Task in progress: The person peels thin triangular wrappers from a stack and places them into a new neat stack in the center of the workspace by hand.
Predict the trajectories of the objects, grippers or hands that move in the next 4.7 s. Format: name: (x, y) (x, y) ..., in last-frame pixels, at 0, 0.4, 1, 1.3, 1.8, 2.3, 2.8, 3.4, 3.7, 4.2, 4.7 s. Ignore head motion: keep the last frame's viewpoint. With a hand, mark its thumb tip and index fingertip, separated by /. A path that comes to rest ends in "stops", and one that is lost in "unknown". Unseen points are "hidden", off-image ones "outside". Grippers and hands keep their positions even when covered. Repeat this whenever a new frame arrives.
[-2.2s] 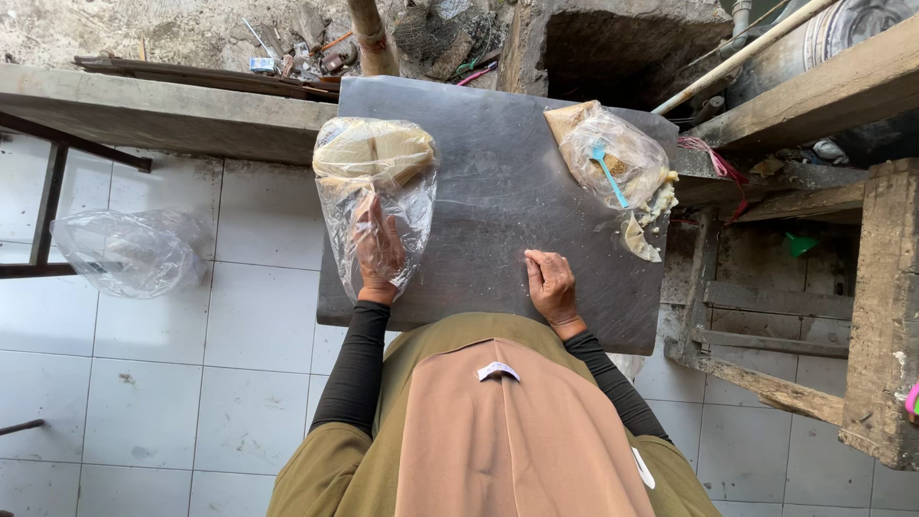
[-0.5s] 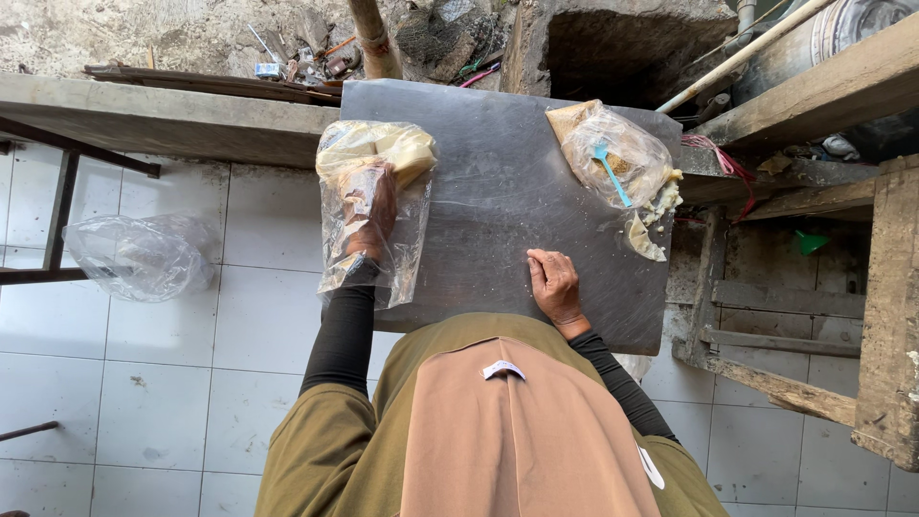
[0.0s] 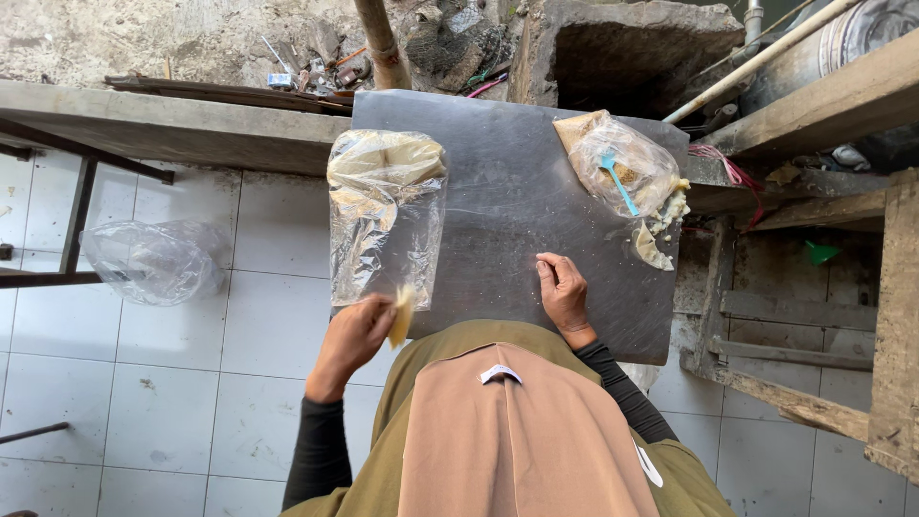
small stack of triangular wrappers: (401, 317) (443, 289) (495, 232) (455, 232) (459, 234) (463, 234) (462, 233) (463, 233) (458, 231) (454, 233) (462, 241)
thin triangular wrapper: hidden hidden hidden hidden hidden (500, 115) (473, 145) (465, 155) (472, 163) stops
left hand: (393, 308)/(392, 303) (414, 276)/(422, 276) (442, 240)/(444, 230) (451, 236)/(460, 233) (448, 240)/(462, 237) (446, 235)/(453, 231) (440, 233)/(452, 232) (442, 235)/(452, 235) (449, 237)/(454, 238) (450, 240)/(453, 246) (453, 242)/(453, 246)
right hand: (541, 262)/(542, 256) (506, 267)/(478, 246) (493, 235)/(497, 227) (452, 261)/(453, 244) (471, 240)/(475, 239) (500, 138)/(500, 132) (476, 167)/(471, 156) (476, 173)/(475, 161) (451, 255)/(454, 237) (461, 250)/(466, 245) (509, 185)/(508, 183)

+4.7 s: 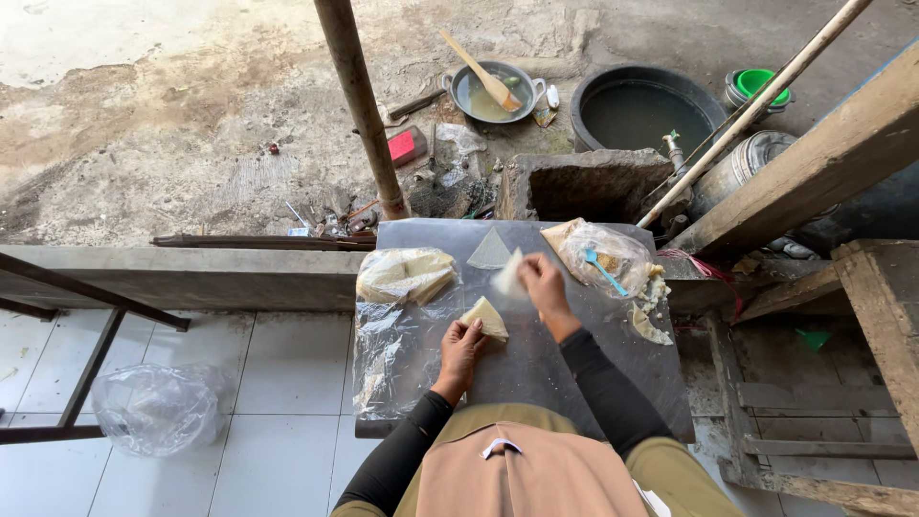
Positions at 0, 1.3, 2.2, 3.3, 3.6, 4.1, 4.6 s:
thin triangular wrapper: (510, 277) (494, 251) (494, 255) (494, 255) (494, 255) hidden hidden
thin triangular wrapper: hidden hidden hidden (499, 302) (526, 240) (496, 254) (492, 258)
right hand: (521, 265)/(520, 264) (488, 265)/(488, 259) (491, 296)/(492, 286) (506, 294)/(504, 297) (526, 244)/(528, 243) (494, 268)/(490, 259) (492, 266)/(492, 258)

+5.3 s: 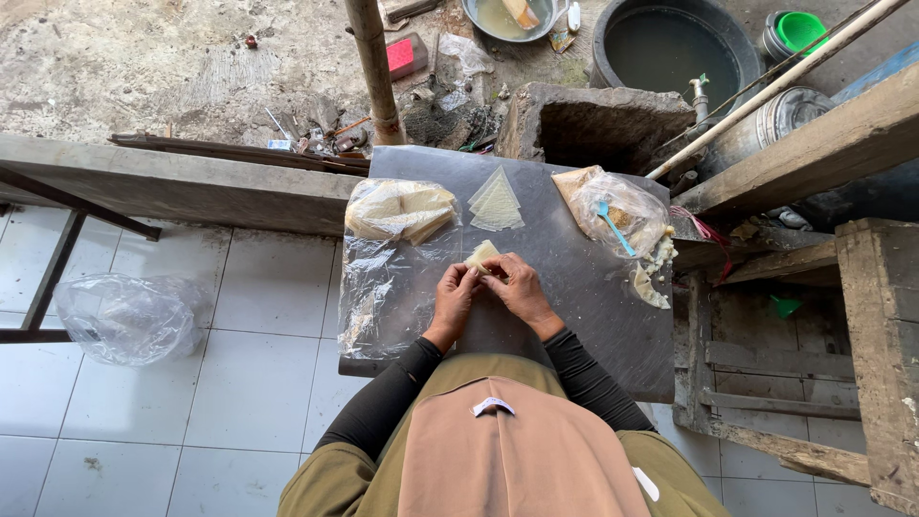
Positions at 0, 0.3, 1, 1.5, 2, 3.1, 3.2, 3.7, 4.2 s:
thin triangular wrapper: hidden hidden hidden hidden hidden hidden hidden (529, 208) (502, 219)
right hand: (483, 276)/(484, 263) (487, 268)/(487, 263) (504, 207)/(508, 204) (491, 229)/(492, 221) (489, 230)/(489, 222) (492, 271)/(491, 267) (495, 271)/(491, 269) (540, 210)/(539, 209) (497, 236)/(496, 230)

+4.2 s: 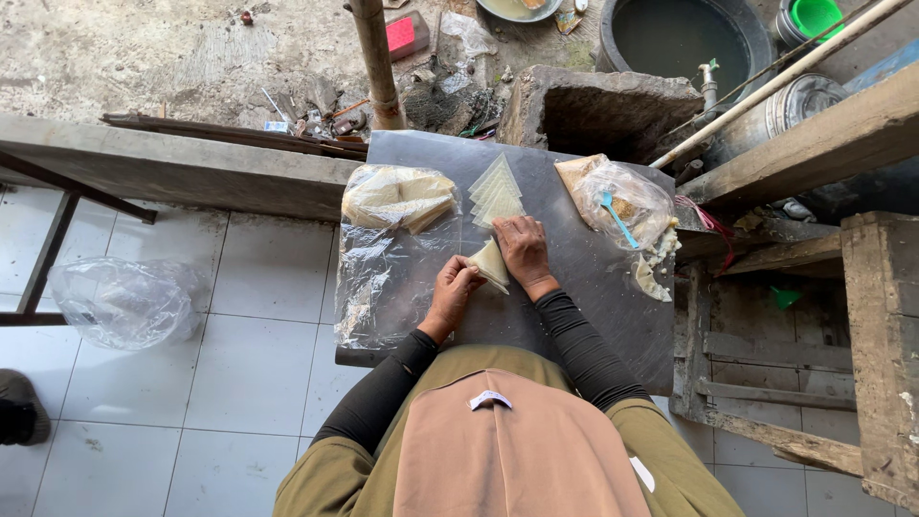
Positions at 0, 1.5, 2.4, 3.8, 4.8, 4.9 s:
thin triangular wrapper: hidden hidden (524, 192) (502, 223) stops
right hand: (496, 228)/(495, 221) (492, 267)/(489, 269) (519, 207)/(522, 204) (486, 279)/(487, 263) (496, 268)/(493, 266) (495, 269)/(491, 266)

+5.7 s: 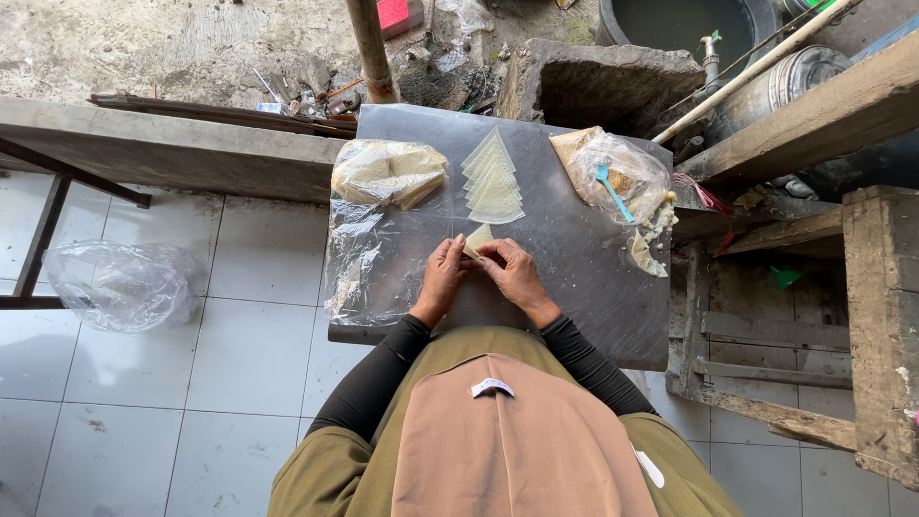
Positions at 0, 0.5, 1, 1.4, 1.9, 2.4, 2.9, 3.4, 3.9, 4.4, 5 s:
small stack of triangular wrappers: (478, 240) (478, 240) (483, 251) (481, 250) (482, 251) (477, 249) (481, 263) hidden hidden hidden hidden
thin triangular wrapper: hidden hidden (528, 210) (493, 201) (495, 204) (495, 211) (495, 211) hidden hidden hidden hidden
thin triangular wrapper: hidden hidden hidden hidden hidden hidden (496, 256) (490, 211) stops
left hand: (458, 240)/(466, 252) (465, 246)/(472, 254) (463, 246)/(468, 259) (462, 246)/(466, 257) (464, 247)/(467, 259) (463, 245)/(468, 258) (476, 257)/(466, 258) (473, 255)/(464, 244) (475, 257)/(467, 247) (470, 251)/(466, 242) (474, 263)/(471, 262)
right hand: (480, 260)/(480, 250) (478, 255)/(483, 246) (537, 204)/(531, 205) (497, 211)/(493, 202) (489, 219)/(484, 209) (482, 257)/(482, 242) (501, 247)/(497, 243) (501, 213)/(500, 206) (493, 233)/(488, 224) (510, 238)/(512, 229) (507, 256)/(502, 254)

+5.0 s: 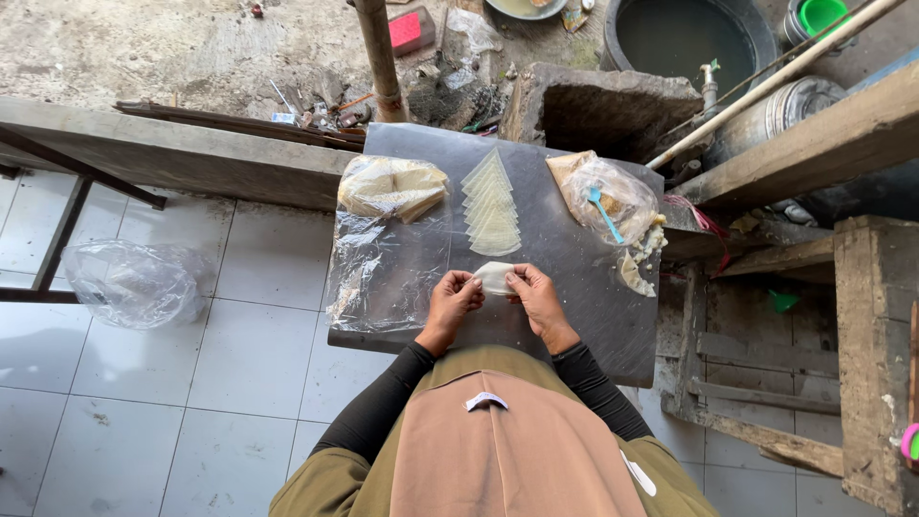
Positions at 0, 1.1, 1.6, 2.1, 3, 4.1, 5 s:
thin triangular wrapper: (494, 277) (491, 240) stops
left hand: (477, 281)/(474, 280) (476, 251)/(471, 250) (474, 252)/(470, 250) (475, 252)/(472, 250) (476, 253)/(473, 251) (397, 288)/(396, 257) (406, 228)/(405, 199)
right hand: (510, 275)/(505, 273) (505, 238)/(511, 230) (509, 237)/(513, 231) (508, 245)/(513, 234) (507, 247)/(513, 237) (514, 246)/(517, 242) (513, 249)/(514, 244)

